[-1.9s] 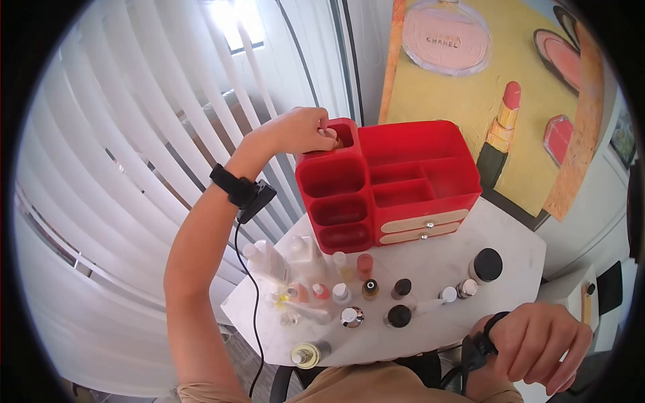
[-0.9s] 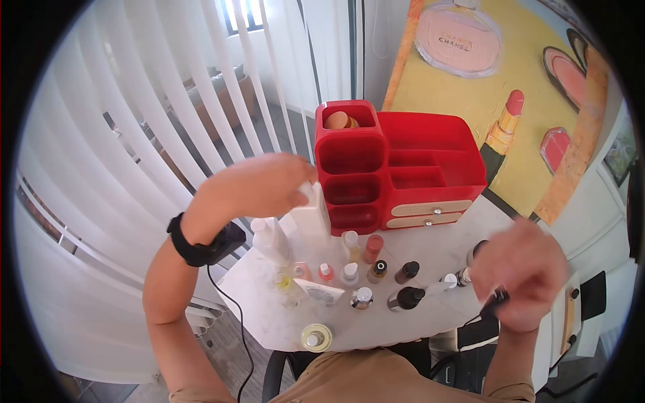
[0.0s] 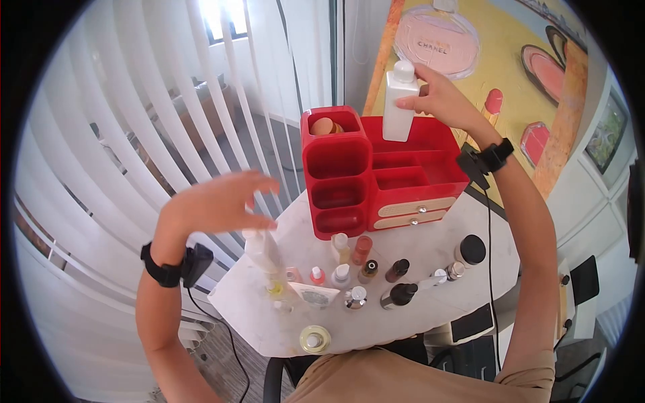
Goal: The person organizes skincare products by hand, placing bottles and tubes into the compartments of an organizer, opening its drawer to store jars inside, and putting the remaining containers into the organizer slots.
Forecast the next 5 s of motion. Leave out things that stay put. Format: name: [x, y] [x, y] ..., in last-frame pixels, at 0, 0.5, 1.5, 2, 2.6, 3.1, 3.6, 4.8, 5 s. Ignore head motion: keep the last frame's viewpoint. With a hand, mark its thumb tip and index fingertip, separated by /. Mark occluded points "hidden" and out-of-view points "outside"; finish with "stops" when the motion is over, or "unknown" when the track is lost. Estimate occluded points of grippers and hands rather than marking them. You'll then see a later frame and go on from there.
square white bottle: [400, 103] [375, 118] stops
round white bottle: [262, 250] [266, 249] [409, 104] [398, 120] [404, 121] stops
wide white tube with grey print: [314, 297] [314, 297] [314, 297] [314, 297] [309, 279] [387, 180] [436, 100] [420, 116] [420, 116]
slim white tube: [426, 284] [426, 284] [426, 284] [426, 284] [426, 284] [426, 284] [426, 284] [432, 267] [462, 162]
dark spray bottle with gold top: [314, 340] [314, 340] [314, 340] [314, 340] [314, 340] [314, 340] [314, 340] [324, 307] [324, 307]
left hand: [276, 216]/[274, 190] [257, 244]/[261, 229] [377, 81]/[377, 64] [312, 282]/[309, 257] [297, 266]/[296, 260] [375, 146]/[376, 138] [331, 335]/[339, 300] [319, 319]/[331, 294] [319, 320]/[332, 294]
right hand: [398, 101]/[399, 75] [380, 121]/[374, 100] [407, 122]/[402, 71] [403, 133]/[392, 104] [423, 146]/[415, 133] [379, 208]/[369, 181] [429, 106]/[429, 111] [442, 257]/[442, 249] [475, 147]/[475, 146]

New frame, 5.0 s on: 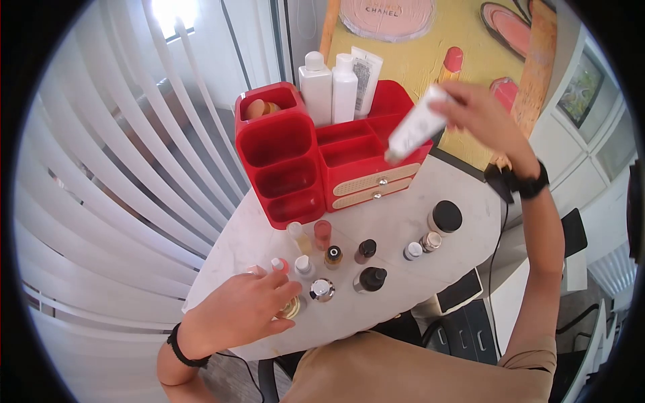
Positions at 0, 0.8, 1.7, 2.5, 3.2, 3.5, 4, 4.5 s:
slim white tube: [418, 125] [380, 86] stops
dark spray bottle with gold top: [288, 306] [250, 273] [407, 68] [397, 83] stops
small clear bottle with pale liquid: [299, 237] [299, 237] [301, 240] [290, 206] [392, 88] [384, 92] [380, 100] [382, 98]
left hand: [284, 322]/[291, 294] [245, 295]/[243, 247] [297, 238]/[299, 218] [274, 200]/[277, 188] [312, 162]/[312, 132] [296, 193]/[292, 163] [287, 200]/[282, 179] [300, 207]/[296, 194]
right hand: [432, 105]/[432, 104] [398, 75]/[393, 65] [399, 70]/[406, 52] [388, 98]/[384, 80] [389, 94]/[374, 72] [390, 101]/[378, 83] [387, 92]/[383, 78] [398, 201]/[388, 182]

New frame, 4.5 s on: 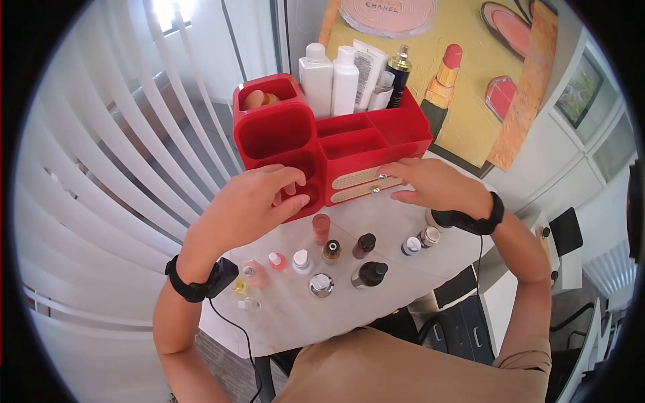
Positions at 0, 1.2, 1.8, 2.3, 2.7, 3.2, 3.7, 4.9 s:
red drawer with beige front: [371, 175] [395, 198] [394, 199] [392, 208] [391, 210] [375, 183] [377, 172] [377, 172]
red drawer with beige front: [367, 189] hidden hidden hidden hidden hidden [368, 189] [383, 207]
wide jar with black lid: [435, 219] [446, 212] [464, 176] [392, 182] [371, 179] hidden hidden hidden
left hand: [300, 199]/[296, 186] [341, 211]/[340, 198] [345, 215]/[339, 214] [349, 225]/[343, 223] [349, 224]/[342, 222] [335, 191]/[331, 188] [321, 207]/[318, 200] [317, 238]/[324, 225]
right hand: [398, 195]/[388, 176] [448, 229]/[442, 196] [463, 185]/[461, 155] [385, 191]/[389, 164] [388, 192]/[395, 178] [392, 174]/[398, 164] [390, 208]/[382, 190] [435, 249]/[424, 231]

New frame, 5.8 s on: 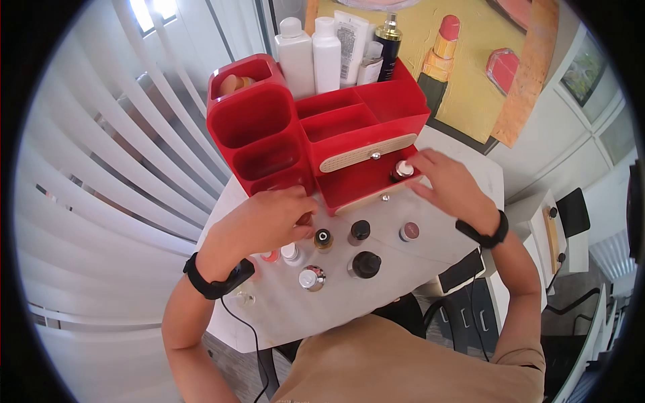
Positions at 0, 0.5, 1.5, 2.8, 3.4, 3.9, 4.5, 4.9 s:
red drawer with beige front: [377, 192] [377, 192] [367, 178] [361, 171] stops
small blue jar with silver lid: [409, 232] [409, 203] [363, 171] hidden hidden hidden hidden hidden
dark pump bottle with white label: [364, 265] [364, 265] [364, 265] [397, 186] [364, 75] [374, 77] stops
small bottle with black cap: [359, 233] [359, 233] [359, 233] [359, 233] [359, 233] [363, 241] [409, 83] [391, 82]
coral pink bottle: [305, 220] [305, 220] [305, 220] [305, 220] [305, 220] [305, 220] [308, 224] [305, 201]
left hand: [303, 230]/[308, 215] [293, 225]/[297, 206] [273, 232]/[274, 209] [272, 244]/[273, 217] [264, 248]/[266, 221] [285, 236]/[292, 213] [305, 228]/[308, 213] [290, 202]/[298, 184]
right hand: [412, 187]/[411, 163] [404, 219]/[402, 200] [377, 208]/[371, 194] [420, 188]/[412, 155] [379, 73]/[381, 61] [378, 253]/[363, 229] [410, 81]/[411, 65] [392, 88]/[386, 64]

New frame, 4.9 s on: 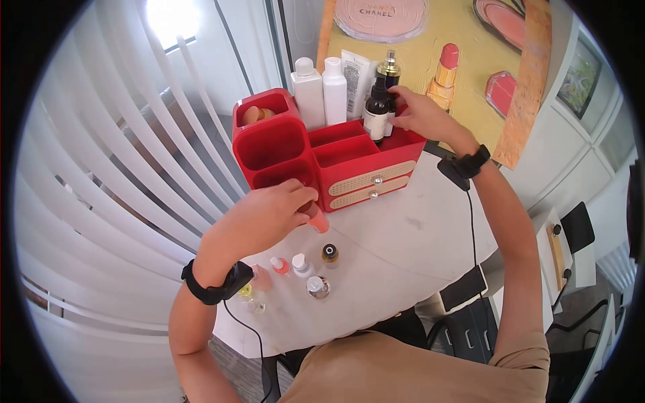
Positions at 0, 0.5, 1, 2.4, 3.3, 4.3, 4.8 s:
coral pink bottle: [315, 217] [368, 181] [404, 111] [410, 105] stops
amber dropper bottle with black cap: [330, 255] [330, 255] [332, 255] [383, 128] [385, 134] stops
shiny silver bottle: [319, 287] [319, 287] [319, 287] [317, 287] [396, 172] [401, 113] [401, 113]
small white pump bottle: [301, 265] [301, 265] [301, 265] [301, 265] [301, 265] [301, 265] [376, 205]
left hand: [303, 216]/[310, 202] [358, 188]/[368, 163] [327, 260]/[337, 247] [320, 298]/[323, 278] [289, 273]/[289, 242] [255, 278]/[257, 256] [265, 287]/[265, 262]
right hand: [393, 119]/[388, 97] [365, 199]/[357, 170] [401, 114]/[404, 97] [385, 143]/[386, 127] [386, 200]/[387, 168] [326, 276]/[313, 244] [373, 215]/[370, 200]

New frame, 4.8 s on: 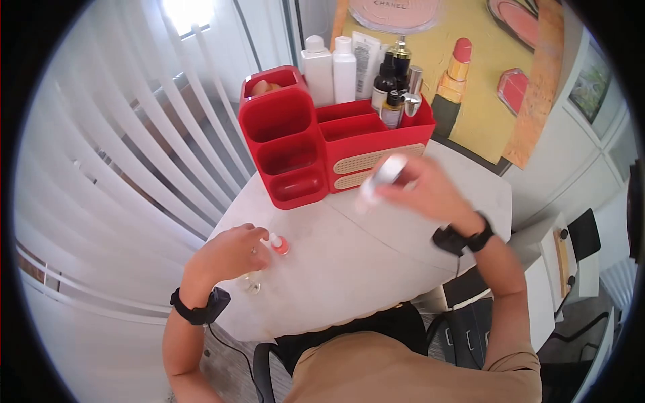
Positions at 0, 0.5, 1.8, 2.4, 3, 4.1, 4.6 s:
small white pump bottle: [381, 179] [429, 100] [423, 109] stops
pale pink foundation bottle: [258, 252] [245, 237] [328, 108] [326, 107] [332, 128] [337, 126] [337, 126]
small pink dropper bottle: [279, 244] [279, 244] [279, 244] [279, 244] [279, 244] [294, 239] [361, 93]
small yellow dropper bottle: [240, 267] [240, 267] [240, 267] [240, 267] [240, 267] [245, 253] [319, 98]
left hand: [261, 264]/[264, 239] [244, 243]/[244, 222] [341, 102]/[325, 94] [337, 97]/[325, 94] [343, 121]/[329, 115] [241, 248]/[240, 247] [308, 80]/[305, 78]
right hand: [377, 189]/[375, 175] [427, 96]/[432, 92] [360, 306]/[341, 287] [349, 297]/[328, 278] [343, 293]/[325, 277] [297, 234]/[295, 233] [366, 79]/[363, 71]

